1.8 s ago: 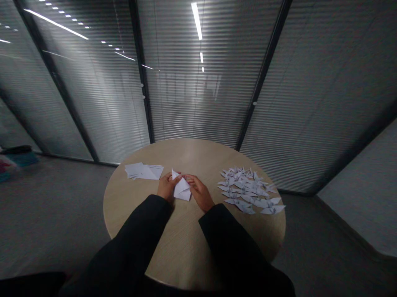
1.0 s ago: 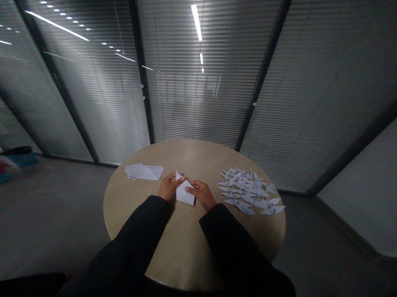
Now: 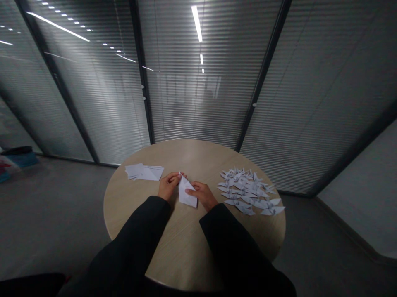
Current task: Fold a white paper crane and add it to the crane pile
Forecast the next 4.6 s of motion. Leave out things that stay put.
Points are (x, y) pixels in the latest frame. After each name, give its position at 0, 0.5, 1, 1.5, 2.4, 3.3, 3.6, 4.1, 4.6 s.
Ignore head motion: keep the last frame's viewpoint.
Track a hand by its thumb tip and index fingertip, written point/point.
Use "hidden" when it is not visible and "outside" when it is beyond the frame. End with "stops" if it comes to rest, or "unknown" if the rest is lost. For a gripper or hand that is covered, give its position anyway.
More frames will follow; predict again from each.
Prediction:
left hand: (184, 176)/(183, 175) (179, 173)/(181, 177) (184, 176)/(182, 178) (179, 173)/(180, 180) (186, 179)/(182, 182) (188, 181)/(184, 183) (188, 183)/(184, 179) stops

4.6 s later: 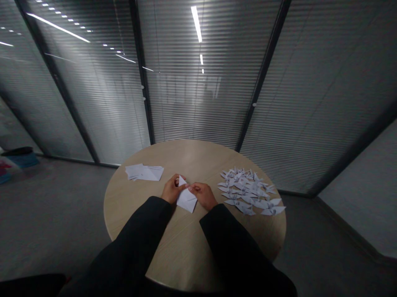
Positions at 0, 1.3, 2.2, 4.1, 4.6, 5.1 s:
partly folded white origami paper: (186, 196) (185, 192) (182, 189) (193, 189) (192, 188) (189, 191)
left hand: (190, 185)/(184, 180) (190, 184)/(184, 178) (185, 179)/(179, 175) (190, 190)/(192, 181) (187, 185)/(188, 179) (190, 189)/(186, 190)
right hand: (188, 188)/(189, 193) (188, 187)/(187, 190) (191, 186)/(191, 190) (198, 179)/(196, 185) (196, 183)/(193, 177) (196, 185)/(186, 179)

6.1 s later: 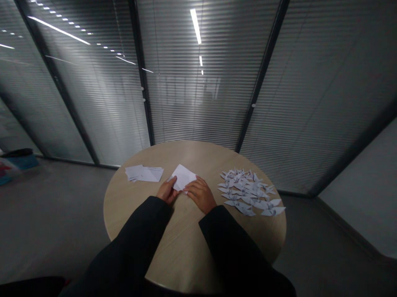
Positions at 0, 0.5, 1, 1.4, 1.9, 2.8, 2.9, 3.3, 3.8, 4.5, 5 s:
partly folded white origami paper: (182, 177) (186, 177) (190, 178) (189, 177) (189, 178) (190, 179) (190, 178) (191, 178) (192, 178) (190, 177) (188, 178)
left hand: (178, 177)/(180, 176) (181, 177)/(185, 174) (184, 176)/(187, 176) (189, 184)/(185, 178) (190, 185)/(185, 178) (186, 180)/(184, 178) (184, 178)/(181, 178) (181, 175)/(179, 178) (180, 173)/(180, 177) (177, 173)/(178, 177) (173, 172)/(173, 180)
right hand: (185, 192)/(182, 191) (191, 185)/(195, 185) (192, 185)/(198, 173) (192, 185)/(196, 172) (190, 184)/(192, 180) (191, 185)/(192, 180) (191, 184)/(192, 180) (193, 183)/(193, 180) (193, 183)/(194, 178) (192, 184)/(193, 180) (190, 184)/(192, 182)

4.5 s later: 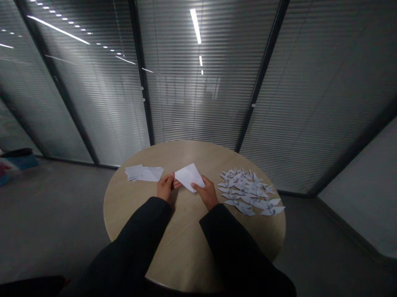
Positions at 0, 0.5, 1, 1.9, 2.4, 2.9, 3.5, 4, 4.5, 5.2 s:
partly folded white origami paper: (190, 177) (188, 178) (190, 177) (190, 177) (190, 181) (189, 183) (187, 186) (185, 187) (187, 185) (189, 184)
left hand: (177, 172)/(178, 177) (173, 172)/(173, 180) (184, 178)/(180, 178) (184, 177)/(179, 179) (186, 179)/(182, 179) (181, 176)/(179, 178) (175, 173)/(173, 182) (174, 173)/(172, 185) (174, 172)/(174, 181) (181, 177)/(180, 183)

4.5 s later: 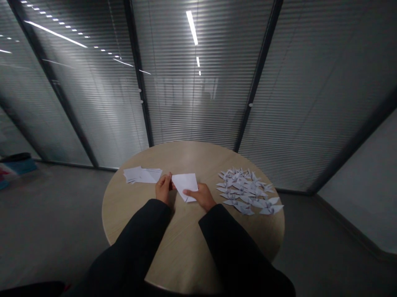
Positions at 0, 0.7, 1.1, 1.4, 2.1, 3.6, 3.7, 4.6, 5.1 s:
left hand: (172, 173)/(172, 182) (179, 178)/(178, 184) (179, 178)/(180, 183) (180, 178)/(181, 182) (183, 179)/(181, 184) (181, 179)/(181, 181) (181, 179)/(180, 181) (179, 178)/(178, 182) (175, 175)/(177, 178)
right hand: (182, 191)/(182, 186) (183, 191)/(183, 187) (179, 194)/(179, 184) (179, 194)/(179, 184) (185, 188)/(186, 181) (191, 182)/(187, 175) (191, 183)/(186, 176) (190, 187)/(181, 178) (187, 192)/(177, 186)

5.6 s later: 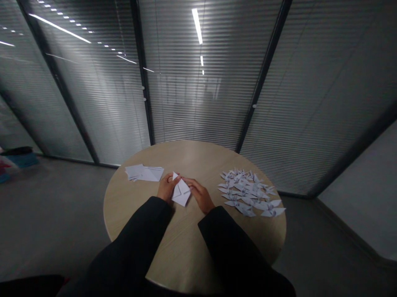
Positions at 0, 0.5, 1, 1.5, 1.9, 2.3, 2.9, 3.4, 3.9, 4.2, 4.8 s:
partly folded white origami paper: (181, 191) (183, 192) (188, 184) (189, 185) (189, 185) (189, 186) (192, 192) (194, 195) stops
left hand: (183, 177)/(179, 175) (186, 179)/(182, 175) (189, 183)/(186, 176) (192, 187)/(187, 180) (192, 188)/(187, 181) (192, 188)/(188, 182) (194, 195)/(193, 182) (195, 199)/(195, 183) (196, 199)/(197, 187) stops
right hand: (189, 187)/(183, 181) (185, 188)/(185, 191) (192, 183)/(191, 185) (193, 182)/(193, 186) (193, 183)/(193, 186) (192, 183)/(194, 187) (194, 181)/(195, 182) (200, 177)/(198, 179) stops

